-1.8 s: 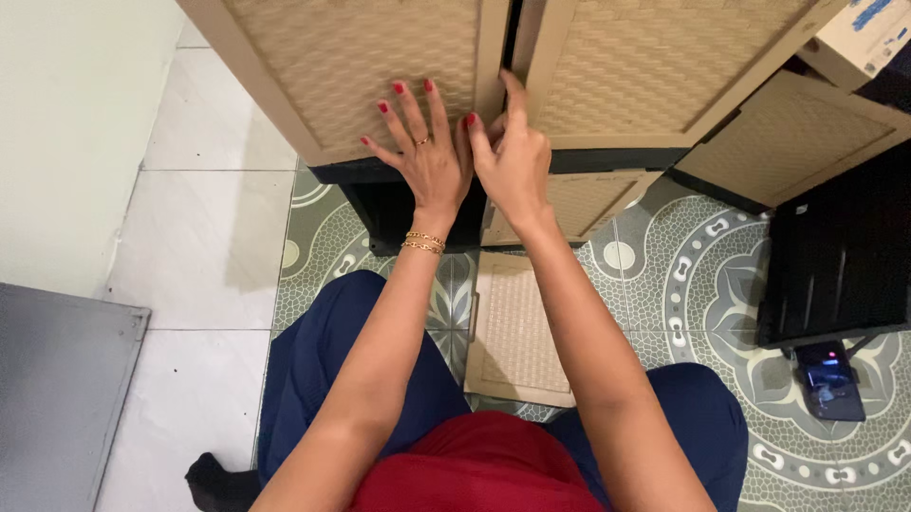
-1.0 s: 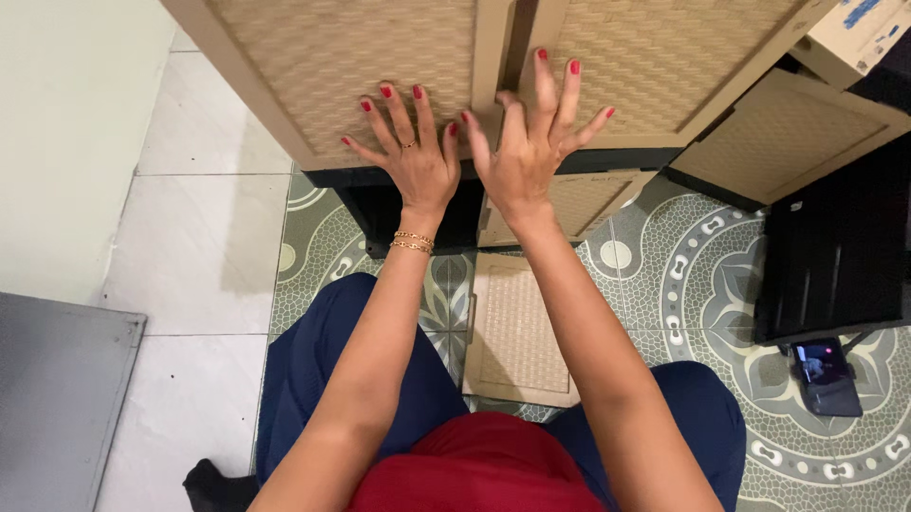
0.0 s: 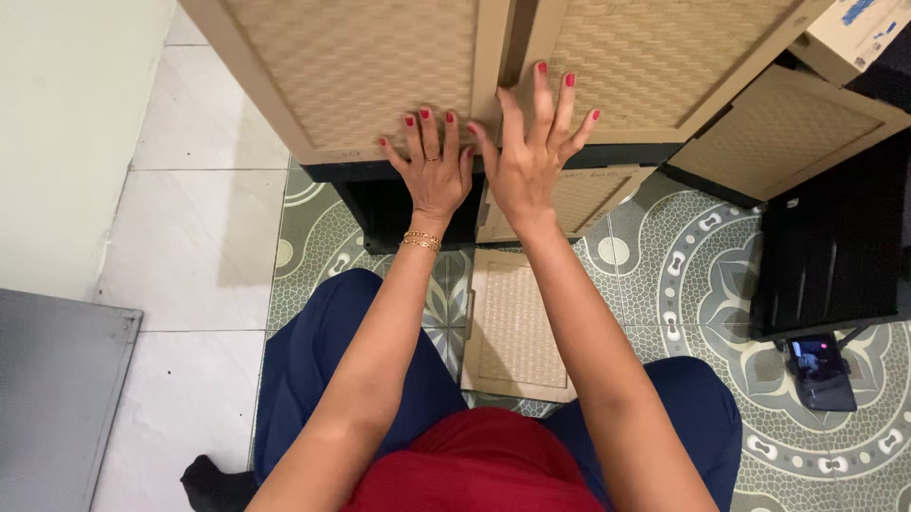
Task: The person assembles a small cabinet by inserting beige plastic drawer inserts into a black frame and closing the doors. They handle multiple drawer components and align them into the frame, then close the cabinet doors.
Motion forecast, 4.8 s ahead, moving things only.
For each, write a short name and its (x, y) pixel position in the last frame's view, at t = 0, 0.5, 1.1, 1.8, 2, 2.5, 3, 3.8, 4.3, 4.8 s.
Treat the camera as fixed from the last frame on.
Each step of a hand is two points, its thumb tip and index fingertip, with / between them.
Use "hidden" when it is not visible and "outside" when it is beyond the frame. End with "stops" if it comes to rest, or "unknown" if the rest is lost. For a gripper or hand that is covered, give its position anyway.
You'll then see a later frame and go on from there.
beige woven door panel: (359, 57) (359, 57) (359, 57) (359, 57) (359, 57) (359, 57) (359, 57) (367, 49) (348, 48) (331, 43)
left hand: (467, 148)/(450, 114) (470, 144)/(453, 111) (453, 145)/(422, 112) (476, 166)/(466, 136) (477, 166)/(464, 137) (478, 167)/(464, 139) (476, 168)/(464, 139) (481, 172)/(467, 141) (484, 175)/(483, 141) (473, 161)/(458, 123)
right hand: (474, 121)/(504, 92) (472, 119)/(503, 88) (528, 132)/(525, 94) (494, 144)/(517, 101) (492, 150)/(514, 109) (491, 160)/(525, 115) (493, 140)/(513, 100) (476, 125)/(514, 106) (478, 138)/(509, 133) (474, 129)/(507, 123)

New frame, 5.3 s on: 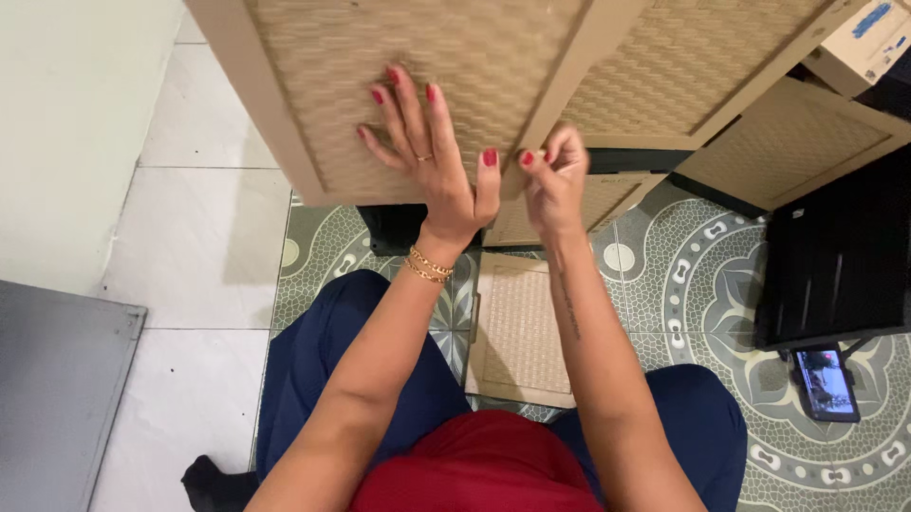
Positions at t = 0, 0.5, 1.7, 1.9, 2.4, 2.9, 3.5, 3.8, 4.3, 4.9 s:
beige woven door panel: (413, 71) (435, 173) (514, 195) (524, 208) (540, 258) (545, 242) stops
left hand: (486, 145)/(428, 85) (558, 163)/(541, 90) (438, 124)/(446, 163) (449, 124)/(445, 123) (511, 107)/(468, 64) (507, 111)/(465, 67) (510, 125)/(463, 103) (508, 125)/(457, 91) (508, 131)/(459, 78) (511, 166)/(478, 127)
right hand: (524, 152)/(551, 155) (537, 175)/(558, 143) (575, 160)/(612, 105) (577, 173)/(596, 123) (564, 240)/(569, 202) (569, 223)/(578, 192) (663, 153)/(669, 142) (662, 118)/(741, 107) (694, 127)/(738, 114) (683, 129)/(722, 111)

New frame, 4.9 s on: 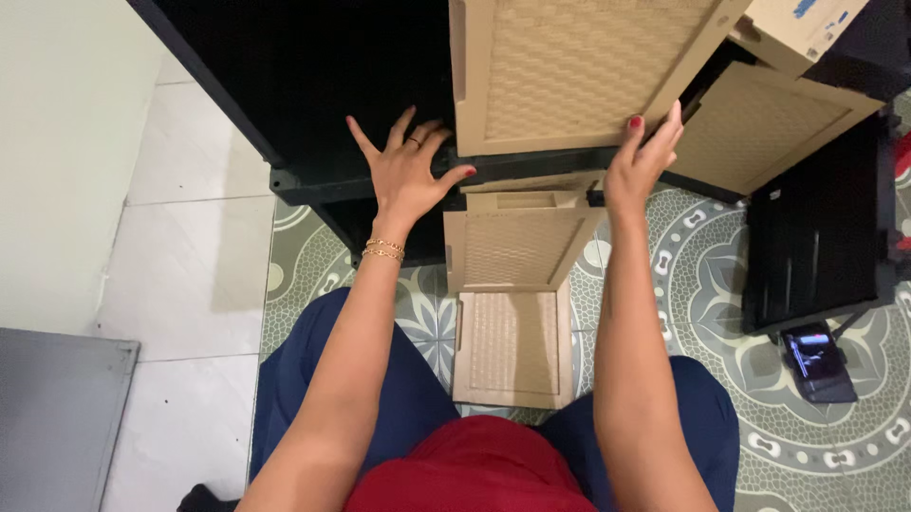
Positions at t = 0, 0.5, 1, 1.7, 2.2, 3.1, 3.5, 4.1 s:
left hand: (477, 169)/(443, 135) (477, 172)/(460, 126) (482, 203)/(465, 174) (484, 201)/(467, 166) (482, 189)/(464, 161) (493, 178)/(436, 94) (494, 171)/(439, 95) (495, 167)/(440, 96)
right hand: (640, 117)/(676, 96) (638, 112)/(648, 92) (651, 117)/(669, 93) (655, 120)/(676, 97) (655, 120)/(672, 100) (623, 162)/(655, 148) (590, 203)/(598, 204) (569, 235)/(581, 221)

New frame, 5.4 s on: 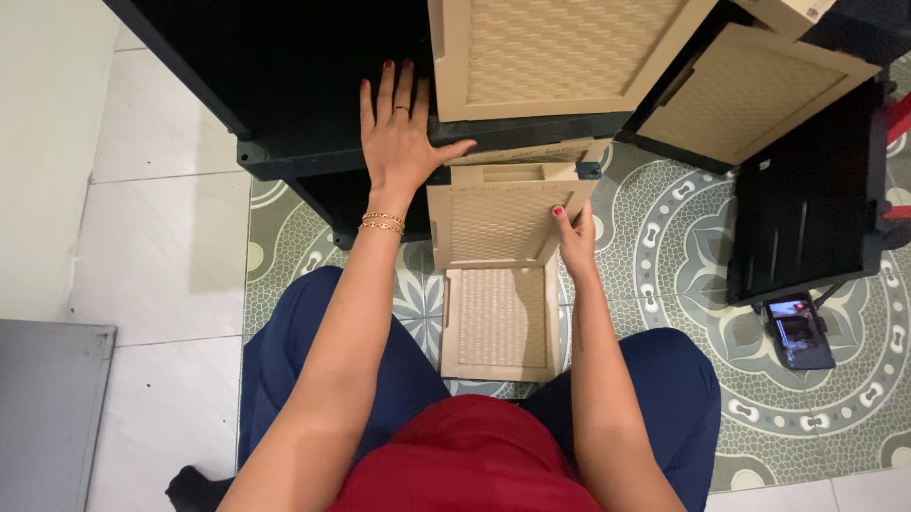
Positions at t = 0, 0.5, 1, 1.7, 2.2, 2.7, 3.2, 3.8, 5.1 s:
beige woven door panel: (503, 220) (505, 221) (505, 222) (541, 223) (544, 270) (528, 299) stops
tall black cabinet frame: (428, 144) (428, 144) (428, 144) (428, 144) (428, 144) (428, 144) (428, 144) (427, 142) (365, 127)
beige woven door panel: (559, 31) (559, 31) (559, 31) (559, 31) (559, 31) (559, 31) (559, 31) (559, 31) outside
left hand: (476, 143)/(419, 81) (475, 143)/(419, 86) (475, 143)/(418, 85) (476, 145)/(415, 93) (474, 143)/(412, 83) (472, 144)/(410, 86) (468, 142)/(409, 89) (467, 168)/(422, 90) (336, 148)/(349, 94)
right hand: (556, 207)/(567, 190) (558, 207)/(570, 187) (558, 208)/(576, 186) (602, 228)/(613, 206) (603, 241)/(600, 205) (490, 269)/(486, 240) (496, 250)/(497, 240) (612, 119)/(629, 100) (541, 88)/(552, 69)

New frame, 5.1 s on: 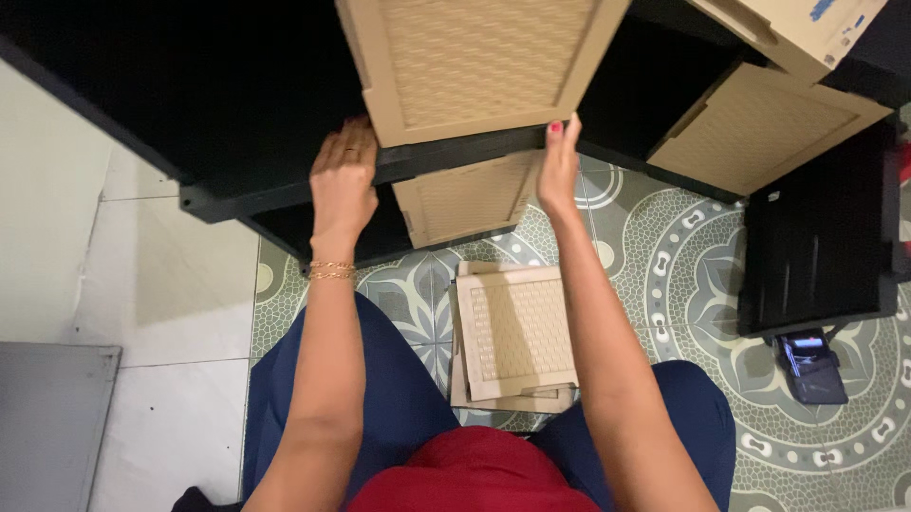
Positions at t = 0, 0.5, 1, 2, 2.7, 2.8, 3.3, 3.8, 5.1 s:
tall black cabinet frame: (382, 168) (343, 163) (335, 176) stops
beige woven door panel: (481, 46) (421, 29) (438, 10) stops
beige panel with blue marks: (797, 14) (797, 14) (797, 14) outside (797, 21) (793, 34) (648, 196) (539, 321) (540, 319)
short black cabinet unit: (747, 92) (747, 92) (747, 92) (747, 92) (747, 92) (747, 92) (747, 92) (747, 92) (774, 73)
left hand: (354, 178)/(368, 127) (319, 176)/(328, 123) (405, 181)/(376, 137) (438, 171)/(422, 114) (442, 168)/(420, 114) (465, 166)/(429, 116) (548, 195)/(549, 155) (578, 293)/(577, 264) (578, 325)/(578, 291)
right hand: (558, 123)/(569, 103) (513, 97)/(515, 76) (547, 164)/(539, 161) (780, 96)/(813, 53) (752, 103)/(775, 70) (731, 123)/(750, 97) (611, 292)/(616, 256) (571, 392)/(563, 366) (721, 45)/(733, 20)

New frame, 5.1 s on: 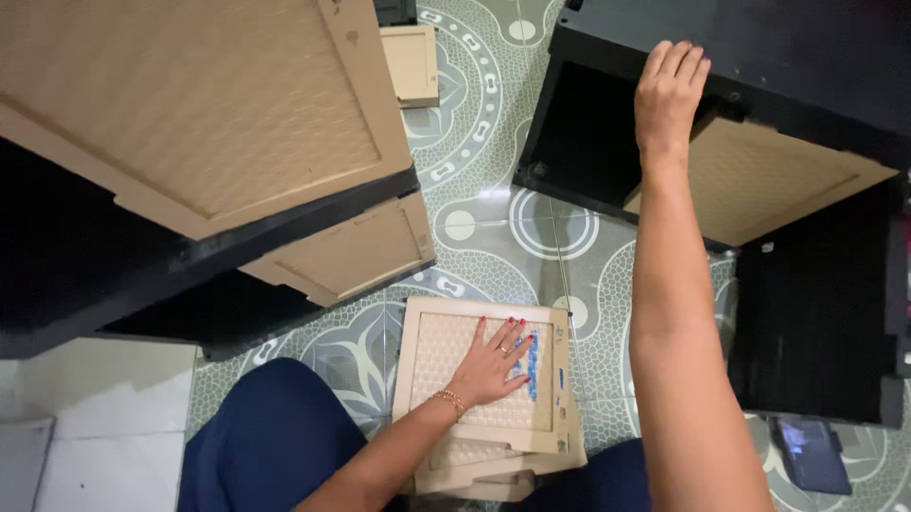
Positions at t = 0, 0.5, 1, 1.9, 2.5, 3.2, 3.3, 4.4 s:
short black cabinet unit: (726, 100) (707, 127) (658, 193) (664, 198) stops
left hand: (528, 378)/(529, 338) (532, 378)/(534, 337) (535, 371)/(538, 333) (501, 387)/(503, 353) (496, 396)/(500, 359) (499, 395)/(502, 353) (493, 401)/(495, 347) (493, 406)/(496, 353)
right hand: (667, 70)/(676, 44) (634, 121)/(643, 95) (565, 233)/(564, 202) (568, 252)/(577, 212) (541, 273)/(567, 208) (532, 374)/(588, 343) stops

